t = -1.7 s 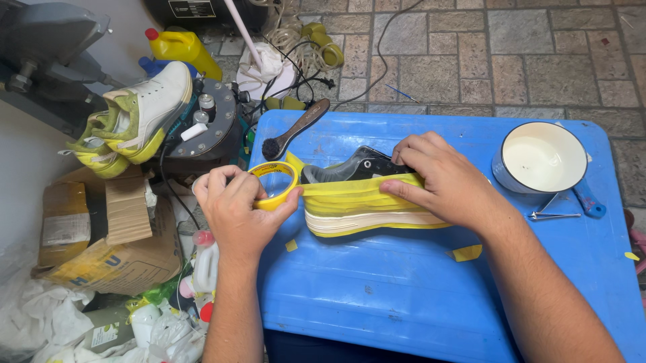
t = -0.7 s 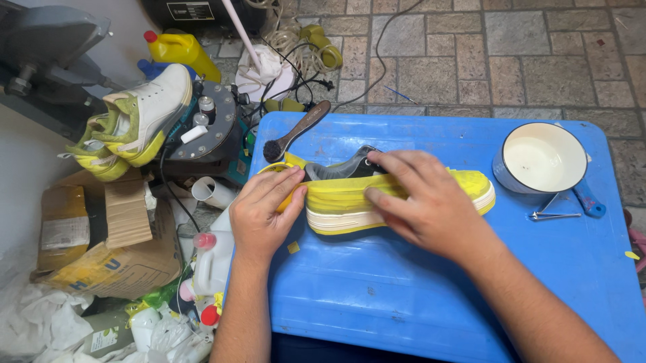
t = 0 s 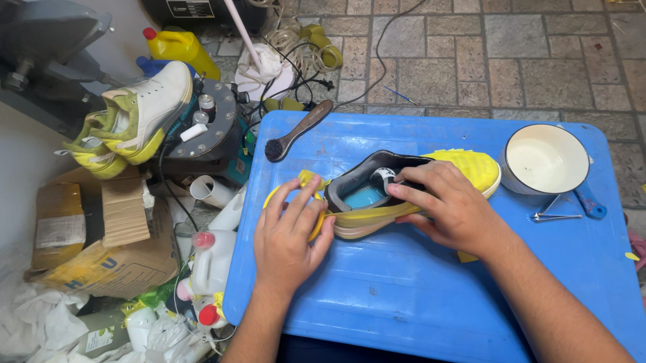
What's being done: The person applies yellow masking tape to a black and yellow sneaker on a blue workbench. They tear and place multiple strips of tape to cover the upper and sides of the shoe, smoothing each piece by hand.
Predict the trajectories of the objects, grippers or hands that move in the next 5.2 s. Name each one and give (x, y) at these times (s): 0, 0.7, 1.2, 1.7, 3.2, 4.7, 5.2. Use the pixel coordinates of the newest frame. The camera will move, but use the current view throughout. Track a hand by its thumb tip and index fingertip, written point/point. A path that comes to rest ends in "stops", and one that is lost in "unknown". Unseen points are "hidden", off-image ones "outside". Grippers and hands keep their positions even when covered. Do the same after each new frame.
black sneaker covered in yellow tape: (404, 188) (409, 192) (408, 194) (409, 175) (421, 168) stops
roll of yellow masking tape: (299, 210) (308, 217) (314, 223) (334, 234) (379, 271) (358, 269) (354, 263)
left hand: (331, 217)/(322, 204) (330, 224)/(305, 188) (322, 209)/(312, 198) (335, 241)/(327, 211) (359, 227)/(360, 214) (362, 228)/(361, 216) (348, 242)/(363, 219)
right hand: (400, 221)/(387, 186) (372, 235)/(372, 211) (353, 229)/(353, 211) (392, 224)/(383, 218) (394, 261)/(394, 247) (371, 251)/(371, 239) (371, 251)/(370, 229)

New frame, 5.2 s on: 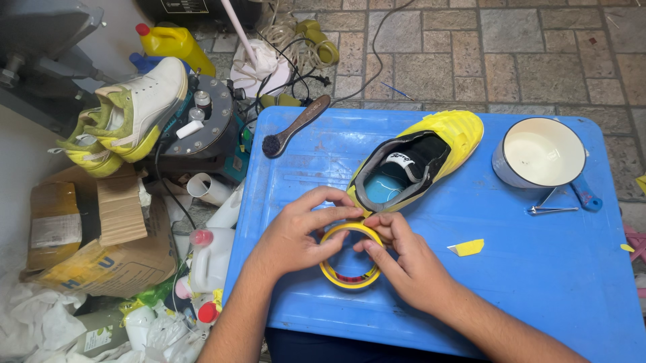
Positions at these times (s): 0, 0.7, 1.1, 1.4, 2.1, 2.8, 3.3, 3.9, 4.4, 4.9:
black sneaker covered in yellow tape: (416, 163) (416, 161) (416, 163) (420, 166) (435, 166) (426, 170) (434, 171) (435, 169) (431, 162) (428, 169)
roll of yellow masking tape: (351, 256) (336, 245) (330, 241) (324, 220) (360, 229) (386, 246) (375, 209) (379, 198) (381, 185) (375, 165)
left hand: (345, 236)/(359, 212) (333, 222)/(351, 209) (319, 218)/(331, 207) (317, 197)/(325, 186) (348, 207)/(355, 202) (362, 232)/(385, 230) (355, 195)/(375, 194) (358, 182)/(378, 179) (370, 170)/(370, 171) (374, 154)/(352, 169)
right hand: (367, 244)/(367, 223) (367, 221)/(366, 195) (389, 228)/(381, 210) (402, 233)/(390, 219) (421, 249)/(423, 219) (458, 255)/(459, 232) (444, 249)/(454, 227) (458, 245)/(470, 231) (436, 222)/(444, 203) (449, 227)/(459, 217)

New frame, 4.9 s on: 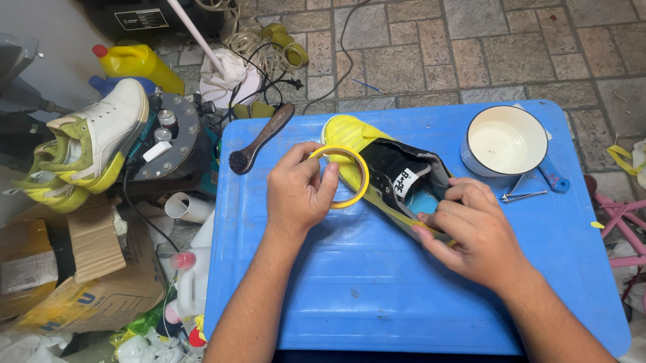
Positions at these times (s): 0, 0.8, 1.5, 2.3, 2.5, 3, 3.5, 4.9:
black sneaker covered in yellow tape: (392, 175) (390, 173) (380, 183) (370, 196) (371, 195) (371, 194) (371, 195) (366, 192)
roll of yellow masking tape: (338, 177) (331, 172) (330, 214) (296, 208) (289, 211) (275, 203) (282, 214) hidden
left hand: (335, 166)/(316, 183) (323, 161)/(319, 159) (312, 201)/(319, 192) (280, 210)/(281, 209) (285, 234)/(260, 223) (283, 223)/(254, 220) (294, 219)/(281, 220) (335, 232)/(318, 233)
right hand: (418, 233)/(426, 223) (383, 221)/(396, 206) (393, 223)/(403, 196) (404, 199)/(415, 183) (400, 198)/(416, 182) (397, 198)/(418, 181) (394, 202)/(417, 185) (384, 212)/(408, 186)

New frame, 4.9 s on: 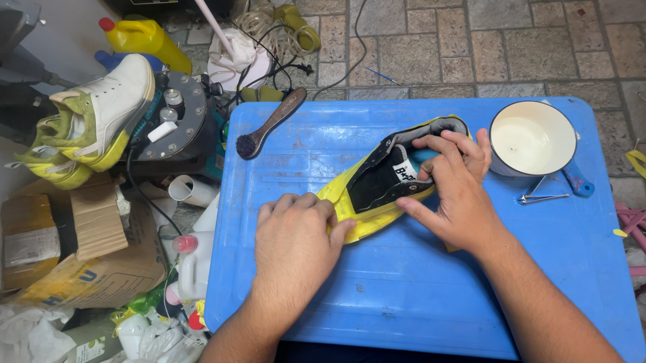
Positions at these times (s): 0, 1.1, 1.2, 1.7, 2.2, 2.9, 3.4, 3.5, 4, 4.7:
roll of yellow masking tape: hidden (277, 229) (275, 230) (300, 222) (324, 214) (315, 233) (311, 236) (311, 236) (307, 238) (304, 240)
small blade with yellow tape grip: (451, 247) (451, 247) (451, 247) (451, 246) (450, 244) (353, 220) (339, 216) (338, 215) (336, 220) (336, 223)
left hand: (347, 222)/(329, 223) (347, 217)/(325, 206) (347, 215)/(323, 198) (339, 214)/(318, 193) (336, 214)/(328, 209) (333, 215)/(320, 211) (331, 217)/(322, 211) (331, 216)/(323, 210) (331, 221)/(324, 212) (326, 227)/(321, 218)
right hand: (398, 205)/(425, 180) (393, 205)/(424, 183) (394, 206)/(424, 184) (391, 204)/(424, 172) (453, 255)/(460, 238) (352, 233)/(367, 227) (346, 227)/(352, 221) (343, 225)/(352, 221) (342, 228)/(350, 226) (341, 231)/(348, 227)

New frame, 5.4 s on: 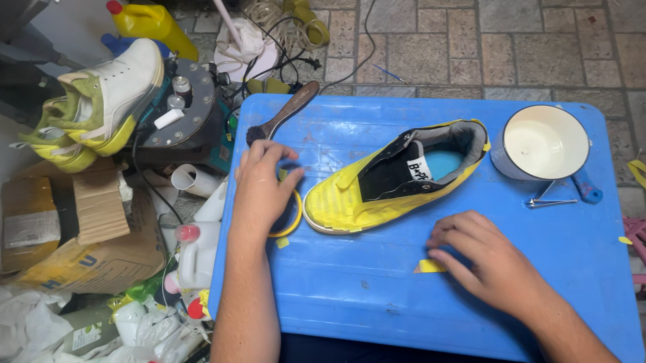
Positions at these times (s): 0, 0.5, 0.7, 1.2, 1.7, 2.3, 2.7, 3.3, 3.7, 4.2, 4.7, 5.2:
black sneaker covered in yellow tape: (396, 179) (405, 179) (406, 176) (405, 177) (402, 177) (401, 177) (404, 174) (408, 169) (408, 185) (409, 188) (412, 189) (414, 189)
left hand: (304, 170)/(294, 157) (386, 204)/(386, 186) (378, 203)/(380, 185) (366, 207)/(373, 192) (364, 201)/(346, 168) (356, 197)/(346, 187) (371, 203)/(352, 145) (376, 210)/(362, 146) (377, 203)/(379, 176) (384, 217)/(378, 182) (387, 221)/(386, 167) (389, 225)/(390, 163)
right hand: (437, 259)/(436, 246) (419, 196)/(429, 174) (420, 198)/(431, 176) (442, 195)/(448, 171) (428, 199)/(434, 175) (423, 198)/(431, 174) (467, 184)/(477, 171) (446, 182)/(457, 163) (433, 163)/(433, 152) (406, 154)/(420, 149) (413, 158)/(406, 144) (436, 159)/(433, 127)

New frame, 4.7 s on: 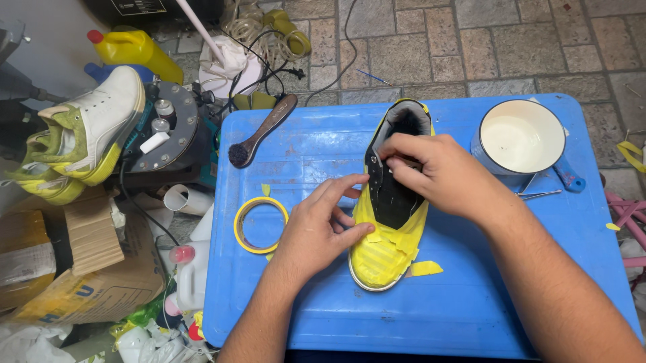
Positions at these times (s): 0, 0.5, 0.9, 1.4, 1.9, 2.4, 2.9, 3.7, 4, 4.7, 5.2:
black sneaker covered in yellow tape: (392, 197) (393, 196) (395, 195) (401, 193) (404, 191) (405, 189) (396, 181) stops
roll of yellow masking tape: (261, 225) (261, 225) (261, 225) (261, 225) (261, 225) (261, 225) (304, 240) (478, 240) (458, 231) (448, 233) (450, 230)
left hand: (369, 231)/(364, 177) (372, 235)/(367, 173) (379, 244)/(374, 167) (396, 235)/(376, 165) (404, 236)/(377, 160) (328, 202)/(322, 175) (299, 210)/(290, 210) (374, 226)/(372, 229) (364, 219)/(360, 225) (364, 219)/(356, 234) (407, 251)/(391, 228)
right hand: (389, 166)/(382, 153) (411, 166)/(406, 135) (411, 226)/(436, 159) (417, 234)/(427, 170) (413, 223)/(441, 159) (418, 227)/(439, 165) (429, 253)/(445, 208) (486, 263)/(489, 228) (455, 248)/(461, 216) (453, 251)/(451, 221) (459, 245)/(450, 227)

